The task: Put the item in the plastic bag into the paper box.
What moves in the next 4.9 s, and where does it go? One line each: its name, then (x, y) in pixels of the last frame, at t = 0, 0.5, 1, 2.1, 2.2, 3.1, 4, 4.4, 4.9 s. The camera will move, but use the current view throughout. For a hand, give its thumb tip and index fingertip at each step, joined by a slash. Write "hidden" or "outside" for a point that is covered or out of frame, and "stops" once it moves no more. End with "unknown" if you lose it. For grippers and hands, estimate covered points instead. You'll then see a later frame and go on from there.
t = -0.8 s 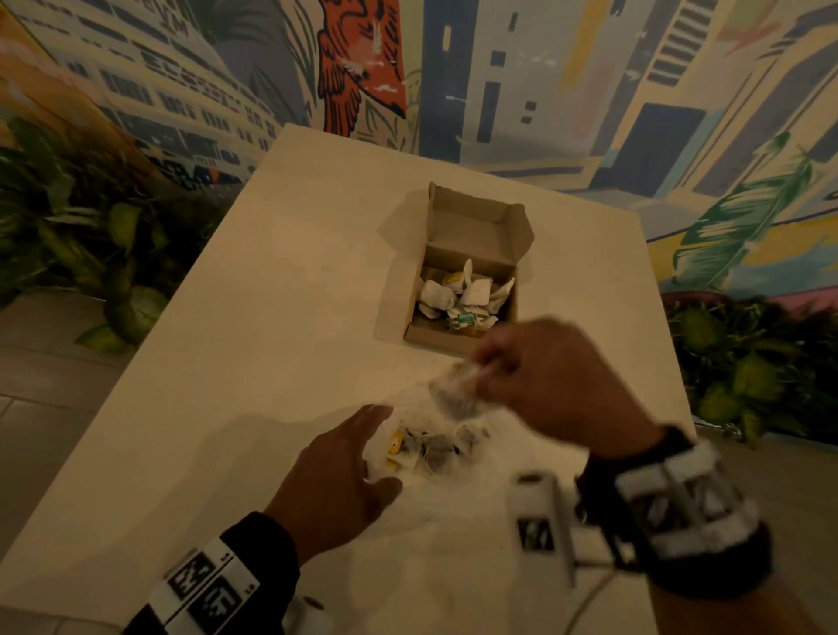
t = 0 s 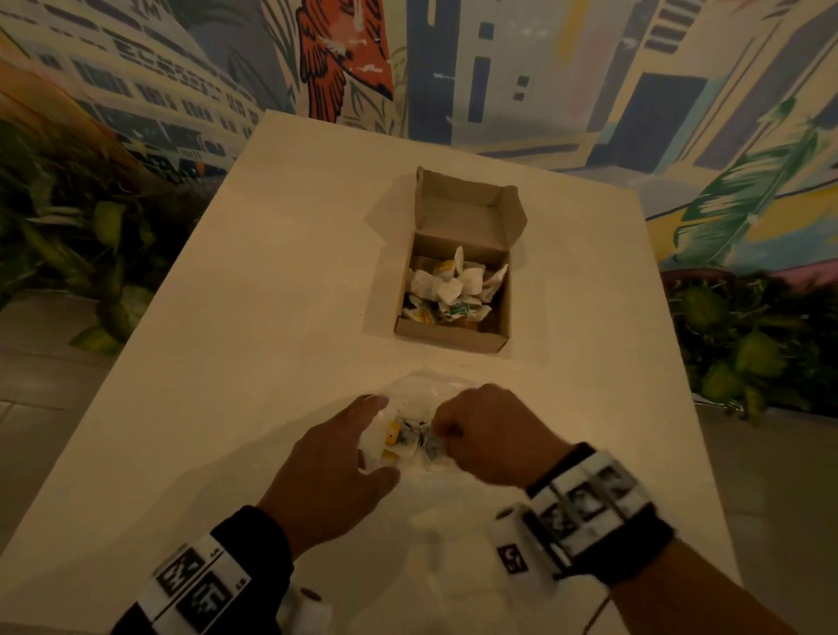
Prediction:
tea bag with yellow tag: (427, 446) (403, 446) (401, 444) (399, 448) (398, 452) (446, 343) (444, 280) stops
left hand: (403, 474)/(393, 393) (396, 486)/(389, 402) (394, 488)/(389, 403) (394, 489)/(391, 409) (393, 488)/(388, 407) (402, 467)/(389, 390) (412, 475)/(391, 383) (396, 487)/(382, 387) (401, 483)/(387, 387)
right hand: (444, 441)/(434, 433) (428, 444)/(419, 422) (426, 437)/(418, 429) (413, 436)/(417, 443) (420, 443)/(422, 443) (460, 327)/(460, 330) (451, 505)/(460, 461) (426, 442)/(426, 408) (395, 450)/(400, 439)

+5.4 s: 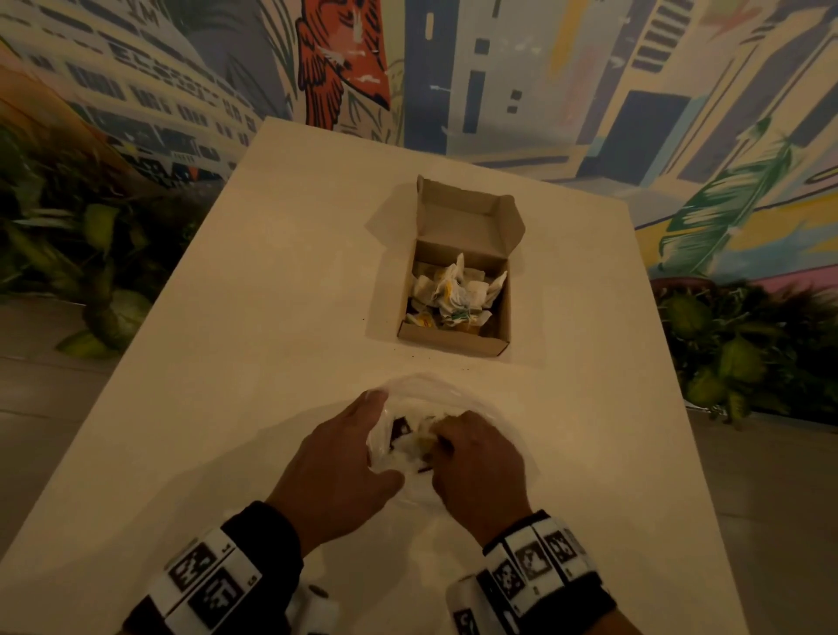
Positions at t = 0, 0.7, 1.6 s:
tea bag with yellow tag: (424, 437) (442, 431) (483, 280)
left hand: (407, 471)/(385, 378) (412, 463)/(394, 376) (432, 479)/(402, 366)
right hand: (432, 463)/(431, 450) (452, 431)/(443, 424) (503, 256)/(523, 239)

